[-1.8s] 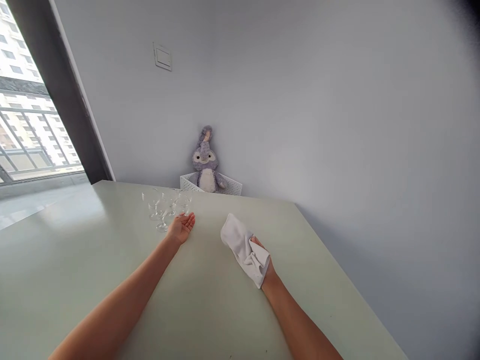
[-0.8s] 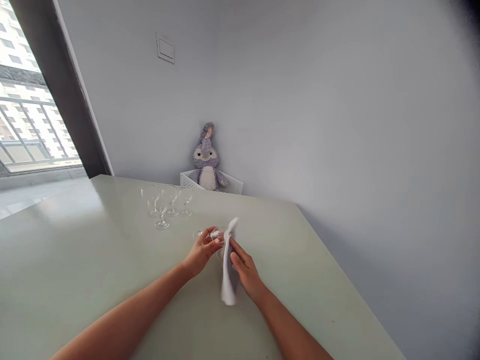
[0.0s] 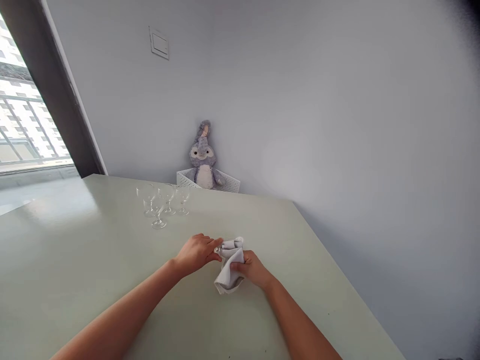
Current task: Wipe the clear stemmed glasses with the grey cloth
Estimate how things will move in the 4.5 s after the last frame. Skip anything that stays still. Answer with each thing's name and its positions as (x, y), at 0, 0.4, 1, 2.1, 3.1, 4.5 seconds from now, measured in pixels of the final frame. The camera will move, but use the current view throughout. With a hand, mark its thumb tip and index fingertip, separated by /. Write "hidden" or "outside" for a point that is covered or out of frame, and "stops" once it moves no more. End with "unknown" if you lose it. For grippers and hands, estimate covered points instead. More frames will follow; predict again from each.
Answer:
grey cloth: (230, 268) (234, 265) (231, 267) (232, 242) (229, 253) (236, 256)
clear stemmed glass: (224, 248) (228, 248) (227, 249) hidden (245, 242) (242, 236)
left hand: (219, 256)/(218, 246) (224, 256)/(223, 248) (222, 253)/(219, 257) (217, 251)/(219, 256) (230, 261)/(233, 262) (230, 254)/(225, 230)
right hand: (231, 266)/(227, 266) (236, 260)/(233, 259) (233, 255)/(231, 257) (227, 260)/(224, 242) (233, 250)/(225, 248) (242, 248)/(240, 246)

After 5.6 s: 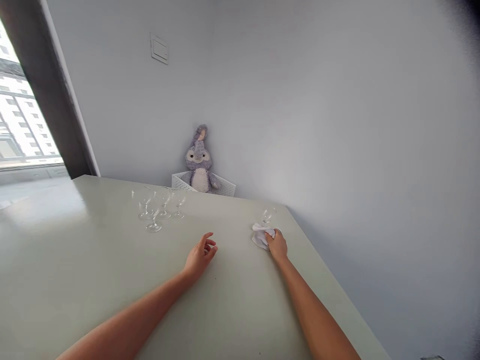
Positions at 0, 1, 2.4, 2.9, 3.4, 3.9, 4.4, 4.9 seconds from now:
grey cloth: (262, 235) (266, 252) (230, 258) (242, 279) (247, 278) (250, 274) (242, 266) (240, 261)
clear stemmed glass: (178, 203) (180, 202) (229, 244) (227, 259) (229, 261) (232, 259) (231, 250) (230, 250)
left hand: (215, 247)/(214, 235) (189, 205)/(183, 202) (226, 251)/(228, 238) (228, 260)/(221, 273) (230, 259)/(227, 270) (233, 262)/(229, 268) (230, 260)/(229, 251) (231, 258)/(229, 249)
right hand: (267, 234)/(269, 233) (276, 245)/(265, 243) (230, 253)/(229, 259) (240, 272)/(243, 275) (246, 273)/(250, 275) (247, 270)/(248, 272) (240, 261)/(239, 263) (239, 255)/(236, 256)

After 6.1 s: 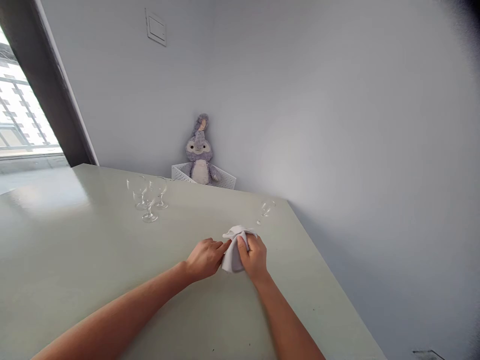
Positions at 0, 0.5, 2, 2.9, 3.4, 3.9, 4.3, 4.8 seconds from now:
grey cloth: (235, 249) (238, 250) (221, 268) (207, 287) (210, 287) (213, 285) (221, 265) (246, 239)
clear stemmed glass: (228, 241) (232, 236) (214, 234) (255, 207) stops
clear stemmed glass: (149, 204) (149, 204) (149, 204) (149, 204) (149, 204) (149, 204) (143, 201) (187, 212)
left hand: (222, 254)/(230, 250) (225, 246)/(226, 235) (225, 240)/(213, 220) (258, 213)/(251, 199) (249, 211)/(240, 196) (145, 211)/(141, 214) (129, 203)/(145, 201) (178, 206)/(186, 208)
right hand: (241, 239)/(238, 239) (237, 242)/(227, 243) (221, 255)/(217, 258) (213, 286)/(208, 282) (215, 286)/(208, 280) (220, 275)/(211, 282) (231, 263)/(227, 260) (257, 235)/(248, 221)

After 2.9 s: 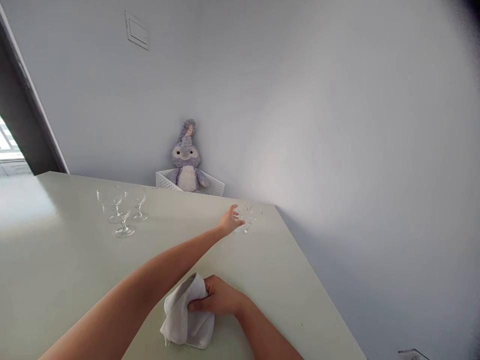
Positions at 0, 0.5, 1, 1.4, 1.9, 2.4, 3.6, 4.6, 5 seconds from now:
grey cloth: (186, 312) (188, 312) (191, 311) (202, 284) (229, 254) (206, 258) (197, 283) (199, 276) (202, 279)
clear stemmed glass: (121, 216) (121, 216) (121, 216) (116, 215) (165, 226) (183, 249) (191, 254) (197, 260) (201, 263)
left hand: (245, 222)/(238, 207) (235, 220)/(226, 204) (117, 226)/(114, 229) (98, 217)/(119, 214) (155, 219)/(165, 221) (196, 249)/(195, 237) (195, 256)/(203, 242) (195, 255)/(200, 247) (195, 270)/(195, 268)
right hand: (193, 310)/(188, 305) (194, 311)/(188, 304) (199, 298)/(190, 306) (213, 282)/(210, 277) (240, 249)/(232, 233) (208, 271)/(205, 252) (212, 260)/(207, 267) (203, 268)/(200, 274) (208, 278)/(204, 284)

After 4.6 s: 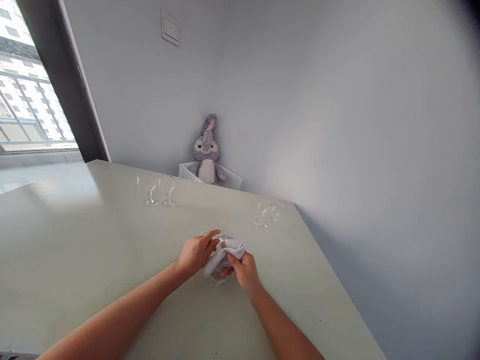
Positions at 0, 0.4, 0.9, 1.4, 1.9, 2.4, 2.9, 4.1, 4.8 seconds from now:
grey cloth: (223, 259) (227, 261) (255, 235) (233, 245) (243, 246) (230, 261) (231, 247) (230, 262) (248, 267)
clear stemmed glass: (222, 245) (226, 247) (217, 239) (227, 243) (236, 246) (234, 241) (215, 243) (232, 225) (286, 222)
left hand: (220, 240)/(223, 234) (220, 253)/(219, 252) (214, 240)/(211, 252) (221, 260)/(213, 268) (227, 257)/(228, 241) (226, 266)/(230, 236) (223, 243)/(219, 228) (233, 236)/(230, 218) (288, 235)/(285, 229)
right hand: (227, 252)/(224, 258) (232, 262)/(228, 266) (256, 247)/(247, 236) (227, 256)/(223, 246) (252, 237)/(247, 237) (227, 250)/(223, 246) (233, 245)/(228, 249) (233, 267)/(231, 275) (252, 282)/(248, 273)

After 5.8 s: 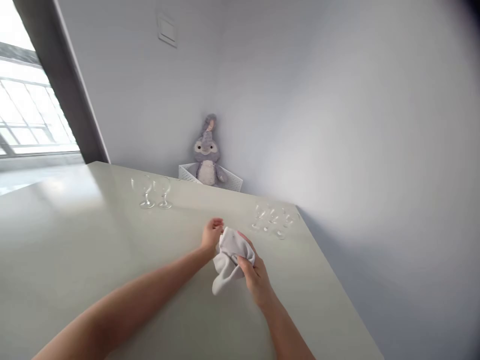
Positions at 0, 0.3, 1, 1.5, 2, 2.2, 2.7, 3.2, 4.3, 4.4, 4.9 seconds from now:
grey cloth: (231, 258) (224, 266) (234, 258) (242, 286) (211, 273) (211, 278) (224, 292) (228, 295) (241, 242) (220, 251) (231, 260)
clear stemmed glass: (163, 194) (163, 194) (174, 198) (210, 222) (212, 238) (216, 247) (216, 261) (215, 265) (205, 239) (208, 242) (226, 255)
left hand: (214, 225)/(214, 219) (173, 207)/(160, 202) (189, 203)/(183, 201) (218, 236)/(214, 230) (213, 244)/(213, 231) (211, 253)/(221, 241) (218, 259)/(213, 272) (215, 264)/(203, 280) (202, 245)/(202, 253) (202, 254)/(200, 261) (215, 266)/(224, 250)
right hand: (240, 255)/(239, 237) (232, 256)/(234, 257) (245, 247)/(246, 241) (246, 254)/(240, 247) (224, 262)/(223, 243) (217, 266)/(214, 257) (227, 275)/(223, 273) (231, 280)/(226, 276) (229, 263)/(227, 243) (211, 277)/(207, 257) (239, 244)/(234, 247)

